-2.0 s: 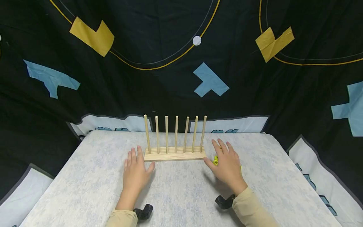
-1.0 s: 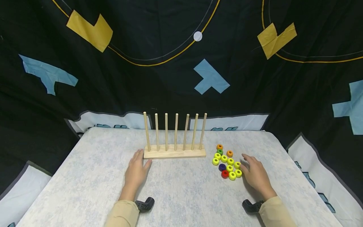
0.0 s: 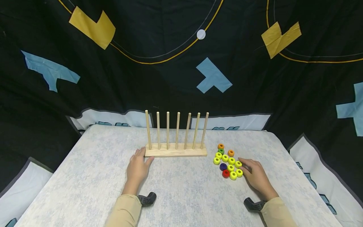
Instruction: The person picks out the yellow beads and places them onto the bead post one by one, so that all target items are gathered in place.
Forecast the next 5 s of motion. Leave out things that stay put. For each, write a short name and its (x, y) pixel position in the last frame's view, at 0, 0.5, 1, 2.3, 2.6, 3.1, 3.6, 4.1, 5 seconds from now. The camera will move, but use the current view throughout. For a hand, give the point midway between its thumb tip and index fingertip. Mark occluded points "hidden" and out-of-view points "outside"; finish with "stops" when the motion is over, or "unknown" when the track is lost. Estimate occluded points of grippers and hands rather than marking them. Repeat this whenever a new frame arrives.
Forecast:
yellow bead: (238, 164) (239, 164) (240, 161) (189, 148) (174, 147) (157, 133) (148, 116) (147, 110) (146, 112)
right hand: (233, 162) (234, 162) (235, 159) (184, 148) (169, 146) (153, 133) (144, 116) (143, 110) (142, 112)

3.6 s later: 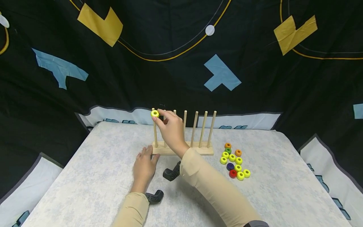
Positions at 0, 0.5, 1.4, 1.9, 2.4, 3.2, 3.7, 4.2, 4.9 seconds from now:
yellow bead: (155, 114) (154, 108) (153, 110) (152, 112) (152, 112) (152, 113) (156, 146) stops
right hand: (151, 114) (150, 108) (149, 110) (148, 111) (148, 112) (148, 113) (149, 114) (159, 121) (198, 146)

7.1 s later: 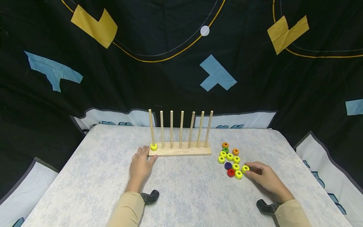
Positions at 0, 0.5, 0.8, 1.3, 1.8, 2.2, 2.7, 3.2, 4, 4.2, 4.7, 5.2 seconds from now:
yellow bead: (245, 169) (239, 160) (227, 153) (207, 139) (188, 121) (175, 109) (161, 104) (151, 106) (150, 109) (149, 110) (150, 111) (154, 143)
right hand: (238, 167) (233, 159) (221, 153) (201, 140) (184, 121) (170, 110) (156, 104) (147, 106) (145, 110) stops

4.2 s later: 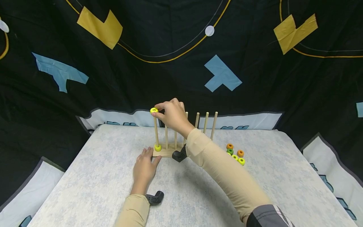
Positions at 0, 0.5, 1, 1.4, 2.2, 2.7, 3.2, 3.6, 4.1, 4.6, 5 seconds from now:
yellow bead: (154, 111) (154, 112) (158, 144) stops
right hand: (149, 112) (149, 112) (150, 111) (153, 107) (180, 124) (212, 129) (239, 142) (242, 162) (239, 173) stops

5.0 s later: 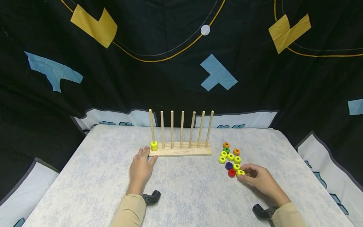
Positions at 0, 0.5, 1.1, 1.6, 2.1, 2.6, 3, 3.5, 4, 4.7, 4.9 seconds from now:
yellow bead: (240, 173) (238, 165) (218, 154) (197, 141) (177, 122) (158, 109) (151, 108) (150, 108) (150, 111) (154, 141) (154, 141)
right hand: (233, 172) (231, 164) (211, 155) (190, 142) (170, 123) (152, 109) (146, 107) (144, 109) (146, 111) (148, 110) (149, 109)

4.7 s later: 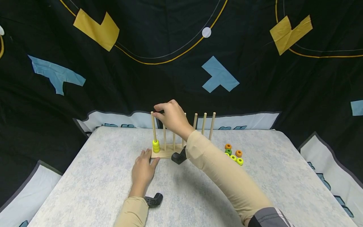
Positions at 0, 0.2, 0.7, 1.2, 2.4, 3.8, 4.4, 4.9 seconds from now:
right hand: (150, 112) (151, 111) (160, 125) (174, 145) (227, 159) (233, 166) (233, 166) (231, 161)

